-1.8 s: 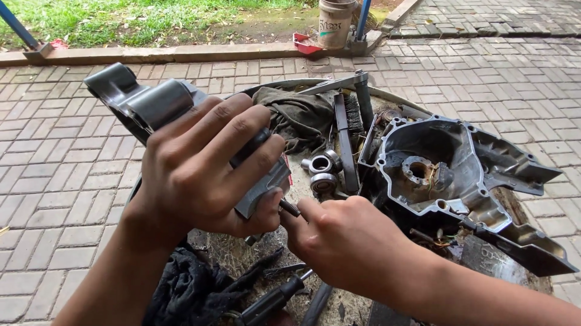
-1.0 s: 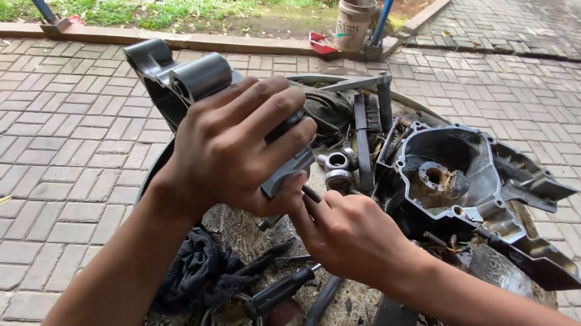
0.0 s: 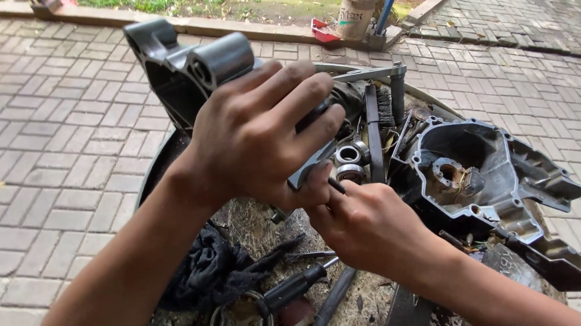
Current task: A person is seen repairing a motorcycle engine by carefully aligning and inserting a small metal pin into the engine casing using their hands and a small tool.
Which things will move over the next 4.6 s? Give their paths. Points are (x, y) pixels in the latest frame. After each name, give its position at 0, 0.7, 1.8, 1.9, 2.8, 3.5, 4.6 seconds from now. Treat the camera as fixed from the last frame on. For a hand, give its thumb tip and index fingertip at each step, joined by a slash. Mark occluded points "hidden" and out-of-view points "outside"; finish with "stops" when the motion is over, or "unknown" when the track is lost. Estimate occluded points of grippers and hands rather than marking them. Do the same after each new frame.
left hand: (342, 163)/(332, 110) (339, 154)/(333, 108) (332, 155)/(336, 107) (331, 155)/(336, 109) (346, 153)/(349, 93) (346, 156)/(350, 96) (345, 158)/(338, 112)
right hand: (323, 205)/(312, 185) (322, 205)/(308, 176) (316, 199)/(310, 187) (317, 197)/(305, 177) (342, 195)/(352, 196) (327, 198)/(339, 204) (330, 202)/(309, 178)

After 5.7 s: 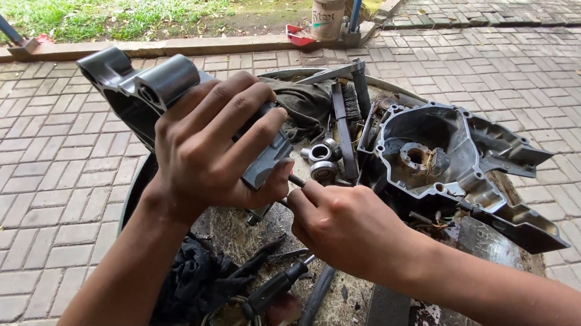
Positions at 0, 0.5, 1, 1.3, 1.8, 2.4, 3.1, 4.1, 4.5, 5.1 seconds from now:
grey engine casing half with two mounting lugs: (186, 122) (186, 122) (181, 126) (179, 127) (181, 128) (180, 125) (189, 129) (205, 125) (205, 124) (208, 121)
left hand: (292, 157)/(281, 116) (293, 161)/(280, 117) (294, 156)/(279, 115) (295, 158)/(279, 116) (292, 157)/(274, 122) (295, 165)/(277, 125) (279, 174)/(270, 133) (282, 181)/(283, 138) stops
right hand: (294, 210)/(289, 194) (305, 212)/(288, 187) (294, 211)/(292, 194) (291, 211)/(289, 186) (292, 214)/(286, 183) (294, 212)/(288, 195) (300, 215)/(307, 211) (308, 212)/(314, 210) (299, 220)/(305, 217) (308, 218)/(310, 218)

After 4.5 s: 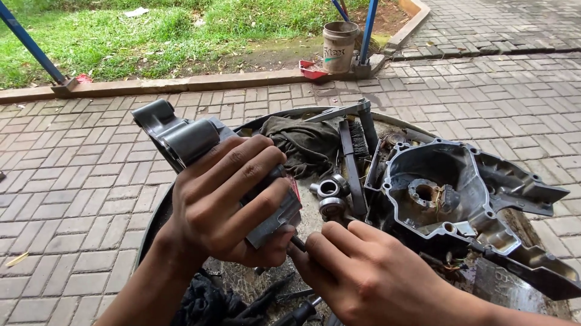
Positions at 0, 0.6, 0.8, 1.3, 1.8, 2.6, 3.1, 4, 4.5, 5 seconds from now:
grey engine casing half with two mounting lugs: (216, 177) (219, 176) (219, 176) (219, 178) (221, 177) (224, 174) (225, 168) (215, 171) (208, 172) (205, 172)
thin metal scraper blade: hidden hidden hidden hidden (314, 251) hidden hidden (377, 273) (377, 273) hidden
small folded piece of maroon sandpaper: hidden hidden hidden hidden hidden (337, 252) (333, 241) (337, 217) (337, 210) hidden
left hand: (285, 229)/(286, 186) (287, 229)/(283, 185) (289, 228)/(284, 185) (293, 232)/(285, 182) (296, 226)/(285, 182) (313, 187)/(290, 152) (333, 188)/(308, 132) (326, 205)/(319, 168) (315, 160)/(287, 121) (335, 169)/(281, 113)
right hand: (304, 263)/(310, 259) (312, 262)/(315, 260) (313, 270)/(307, 255) (332, 267)/(314, 247) (353, 263)/(327, 250) (338, 278)/(338, 265) (344, 253)/(340, 243) (360, 209)/(344, 196) (346, 211)/(332, 193) (327, 200)/(309, 198)

